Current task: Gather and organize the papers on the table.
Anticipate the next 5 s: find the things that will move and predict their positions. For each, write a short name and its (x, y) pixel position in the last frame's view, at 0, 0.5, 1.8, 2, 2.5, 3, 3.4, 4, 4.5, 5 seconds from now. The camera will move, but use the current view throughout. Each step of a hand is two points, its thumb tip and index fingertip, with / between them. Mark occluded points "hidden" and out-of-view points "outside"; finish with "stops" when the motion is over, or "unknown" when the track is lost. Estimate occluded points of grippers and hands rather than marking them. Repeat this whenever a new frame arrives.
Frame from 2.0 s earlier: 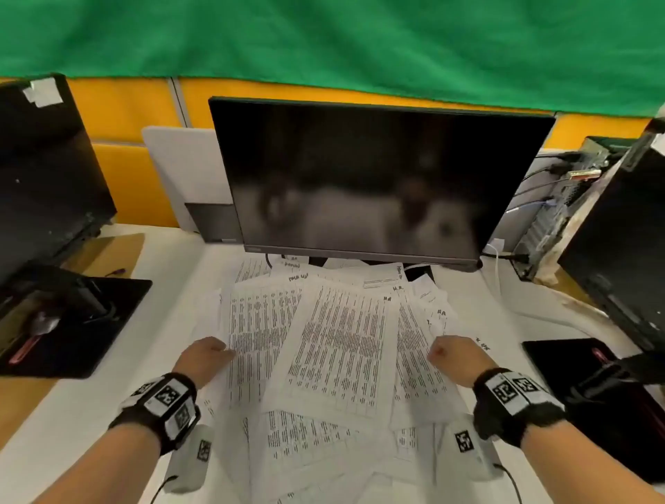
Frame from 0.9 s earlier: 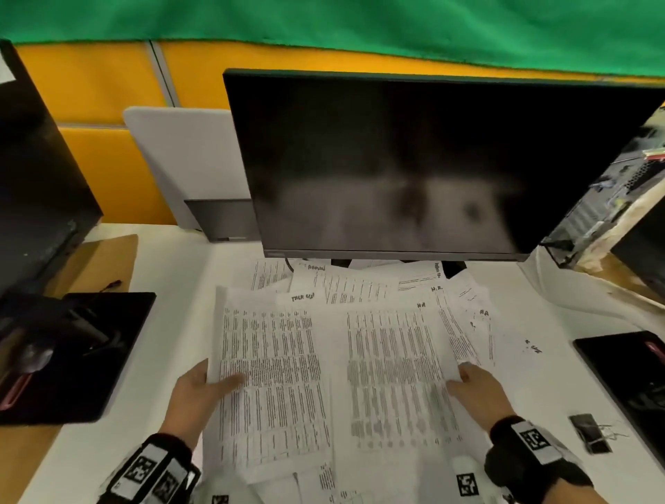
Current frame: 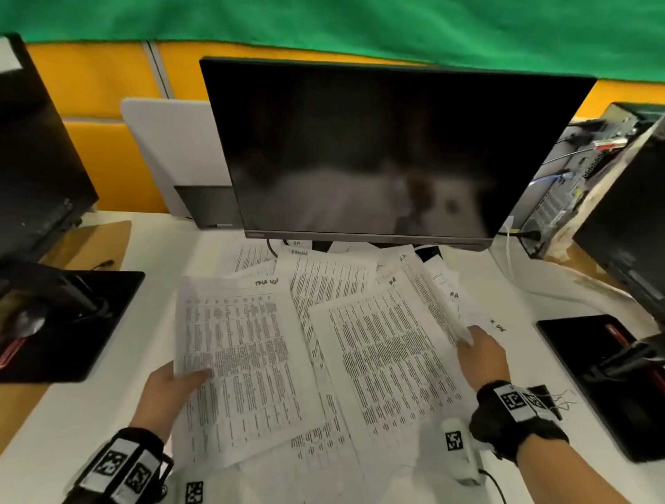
stack of printed papers: (249, 364) (254, 356) (238, 346) (225, 345) (207, 339) (230, 328) (241, 332) (206, 327) (246, 321) (317, 328)
left hand: (210, 372)/(208, 364) (222, 362)/(218, 351) (191, 374)/(180, 368) (179, 373)/(168, 366) (164, 370)/(153, 363) (188, 362)/(179, 355) (200, 361)/(191, 359) (166, 362)/(153, 355) (202, 348)/(198, 343) (258, 347)/(263, 347)
right hand: (467, 344)/(464, 340) (476, 317)/(475, 315) (351, 333)/(376, 326) (338, 347)/(377, 327) (378, 376)/(404, 348) (406, 339)/(415, 334) (390, 324)/(435, 334) (426, 328)/(435, 344) (460, 227)/(471, 241) (383, 274)/(375, 265)

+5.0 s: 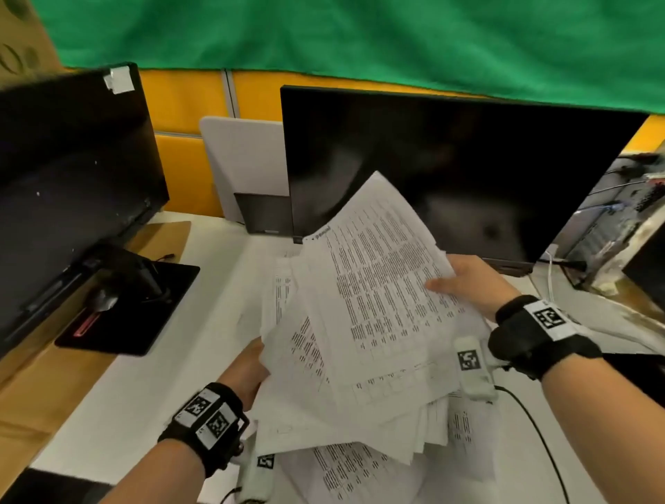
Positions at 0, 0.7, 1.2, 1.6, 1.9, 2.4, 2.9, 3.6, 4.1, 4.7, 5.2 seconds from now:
stack of printed papers: (359, 327) (375, 360) (371, 358) (376, 349) (399, 344) (528, 302) (518, 299) (533, 282) (531, 276) (489, 282) (512, 279)
left hand: (305, 338)/(307, 340) (297, 382)/(298, 365) (301, 346)/(304, 347) (316, 364)/(312, 346) (340, 340)/(346, 339) (337, 390)/(323, 350) (328, 359)/(311, 331) (308, 314)/(313, 309) (293, 323)/(294, 323) (292, 367)/(283, 365) (282, 349)/(289, 346)
right hand: (425, 284)/(417, 275) (447, 355)/(442, 339) (413, 381)/(412, 359) (410, 364)/(414, 346) (428, 359)/(426, 344) (542, 335)/(550, 318) (528, 334)/(538, 315) (546, 321)/(555, 305) (544, 317)/(552, 297) (503, 319)/(513, 302) (527, 317)/(537, 303)

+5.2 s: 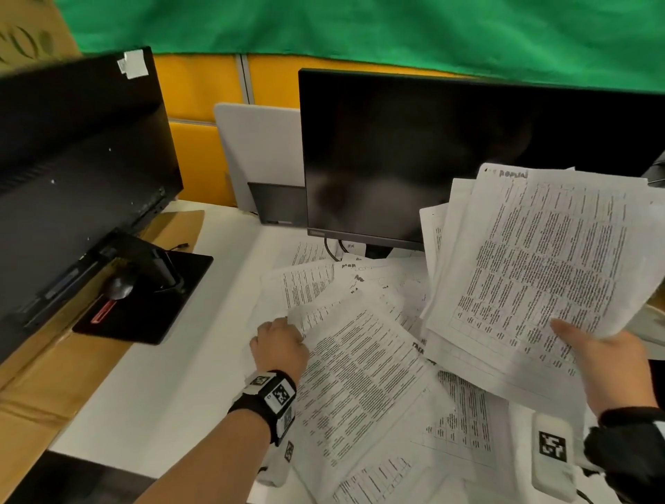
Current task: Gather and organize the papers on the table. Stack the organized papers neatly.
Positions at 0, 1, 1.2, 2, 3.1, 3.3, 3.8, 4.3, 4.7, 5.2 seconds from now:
stack of printed papers: (540, 279) (540, 290) (541, 290) (515, 297) (405, 304) (397, 314) (402, 309) (381, 316) (315, 321) (304, 321)
left hand: (295, 343)/(302, 340) (318, 333)/(309, 316) (315, 325)/(316, 319) (285, 269)/(288, 258) (328, 251)/(318, 225) (341, 276)/(338, 268) (347, 304)/(346, 302) (336, 329)/(334, 320) (278, 331)/(278, 324) (266, 339)/(265, 333)
right hand: (557, 320)/(567, 305) (553, 327)/(563, 317) (556, 328)/(567, 317) (543, 331)/(547, 316) (494, 301)/(473, 297) (482, 304)/(453, 307) (458, 339)/(447, 314) (442, 330)/(438, 327) (442, 388)/(501, 379) (461, 387)/(520, 366)

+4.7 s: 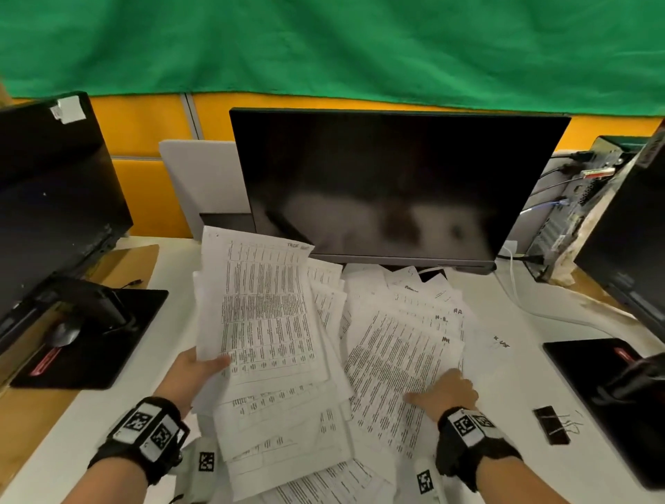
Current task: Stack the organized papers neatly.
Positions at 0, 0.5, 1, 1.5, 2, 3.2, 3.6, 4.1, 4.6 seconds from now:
stack of printed papers: (270, 343) (259, 345) (260, 346) (277, 347) (284, 343) (320, 345) (319, 353) (329, 247) (341, 296)
left hand: (232, 358)/(232, 351) (221, 367)/(220, 361) (222, 369)/(220, 362) (241, 370)/(239, 364) (270, 367)/(273, 358) (259, 388)/(254, 370) (247, 333)/(264, 332) (284, 284)/(279, 252) (284, 267)/(283, 257)
right hand: (400, 393)/(453, 377) (417, 390)/(469, 362) (468, 288)/(464, 293) (564, 224)/(562, 210) (452, 311)/(458, 300) (397, 314)/(393, 297) (360, 355)/(355, 343) (372, 295)/(379, 262) (381, 260)/(384, 244)

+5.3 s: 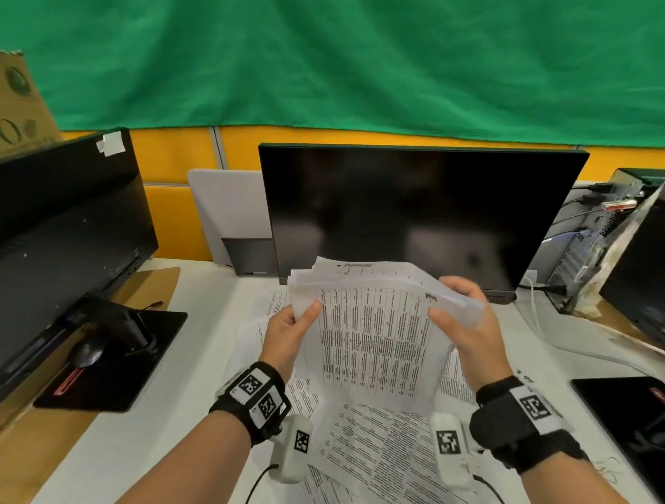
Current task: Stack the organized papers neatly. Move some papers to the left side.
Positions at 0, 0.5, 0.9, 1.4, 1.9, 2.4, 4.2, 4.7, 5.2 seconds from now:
stack of printed papers: (374, 335) (375, 334) (377, 338) (375, 345) (368, 340) (368, 360) hidden hidden hidden
left hand: (321, 302)/(327, 304) (316, 280)/(309, 275) (308, 265)/(313, 269) (327, 286)/(306, 263) (313, 315)/(316, 299) (316, 346)/(315, 327) unknown
right hand: (425, 311)/(437, 284) (406, 332)/(412, 311) (412, 335)/(412, 318) (412, 335)/(412, 319) (397, 341)/(406, 320) (413, 340)/(413, 318) unknown

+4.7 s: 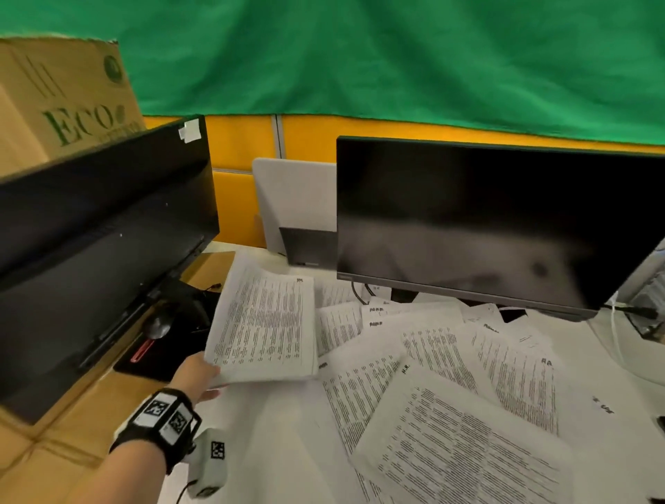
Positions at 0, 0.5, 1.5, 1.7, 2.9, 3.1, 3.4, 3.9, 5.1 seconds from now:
bunch of printed sheets: (457, 442) (457, 442) (457, 442) (455, 439) (443, 422) (454, 406) (456, 399) (443, 435) (373, 403)

